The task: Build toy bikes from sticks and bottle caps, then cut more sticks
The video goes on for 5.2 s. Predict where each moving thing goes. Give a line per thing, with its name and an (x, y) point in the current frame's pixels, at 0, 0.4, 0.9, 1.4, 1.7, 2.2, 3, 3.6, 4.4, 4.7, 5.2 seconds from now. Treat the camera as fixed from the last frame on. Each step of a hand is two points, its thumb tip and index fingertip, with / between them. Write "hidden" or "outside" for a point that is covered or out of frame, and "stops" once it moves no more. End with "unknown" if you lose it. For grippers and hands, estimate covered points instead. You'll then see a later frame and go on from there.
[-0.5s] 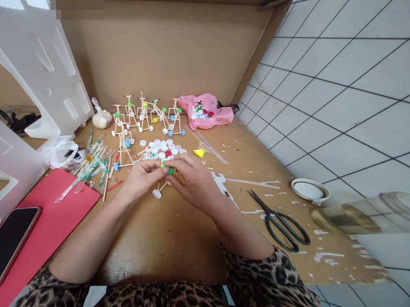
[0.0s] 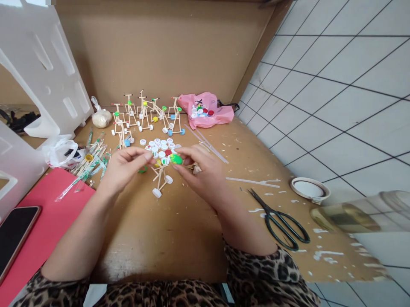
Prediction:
green clay bike seat: (177, 159) (170, 160) (168, 161) (167, 162) (166, 162) (167, 163) (166, 164) (166, 164) (168, 164) stops
stick bike with white and green wheels: (159, 176) (159, 176) (159, 176) (160, 176) (160, 177) (161, 177) (161, 178) (162, 177) (164, 177) (164, 176) (167, 177)
left hand: (156, 154)/(154, 158) (158, 173)/(159, 174) (155, 174)/(160, 175) (155, 174)/(164, 175) (155, 174)/(166, 175) (158, 173)/(166, 175) (158, 173)/(164, 178) (159, 173)/(163, 178) (159, 173)/(162, 180) (161, 173)/(162, 181) (164, 175)/(166, 182)
right hand: (174, 162)/(171, 154) (168, 163)/(164, 157) (168, 164)/(163, 156) (167, 165)/(160, 158) (167, 166)/(160, 157) (170, 165)/(161, 158) (169, 167)/(160, 159) (170, 171)/(160, 159) (172, 168)/(166, 152) (172, 166)/(168, 156) (171, 165)/(167, 160)

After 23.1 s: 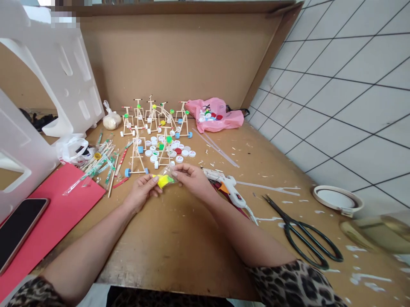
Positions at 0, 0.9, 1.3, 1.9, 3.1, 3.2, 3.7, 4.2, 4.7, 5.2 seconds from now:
left hand: (161, 177)/(160, 182) (161, 176)/(153, 183) (169, 185)/(161, 189) (171, 187)/(162, 190) (168, 184)/(160, 189) (167, 184)/(160, 189) (167, 185)/(160, 189) (163, 185)/(159, 189) (159, 179)/(151, 167) (167, 188)/(160, 180)
right hand: (169, 173)/(171, 172) (169, 171)/(174, 176) (162, 176)/(170, 182) (161, 179)/(167, 188) (163, 182)/(164, 186) (163, 182)/(165, 186) (165, 183)/(166, 184) (169, 183)/(164, 185) (175, 175)/(164, 172) (172, 182)/(167, 179)

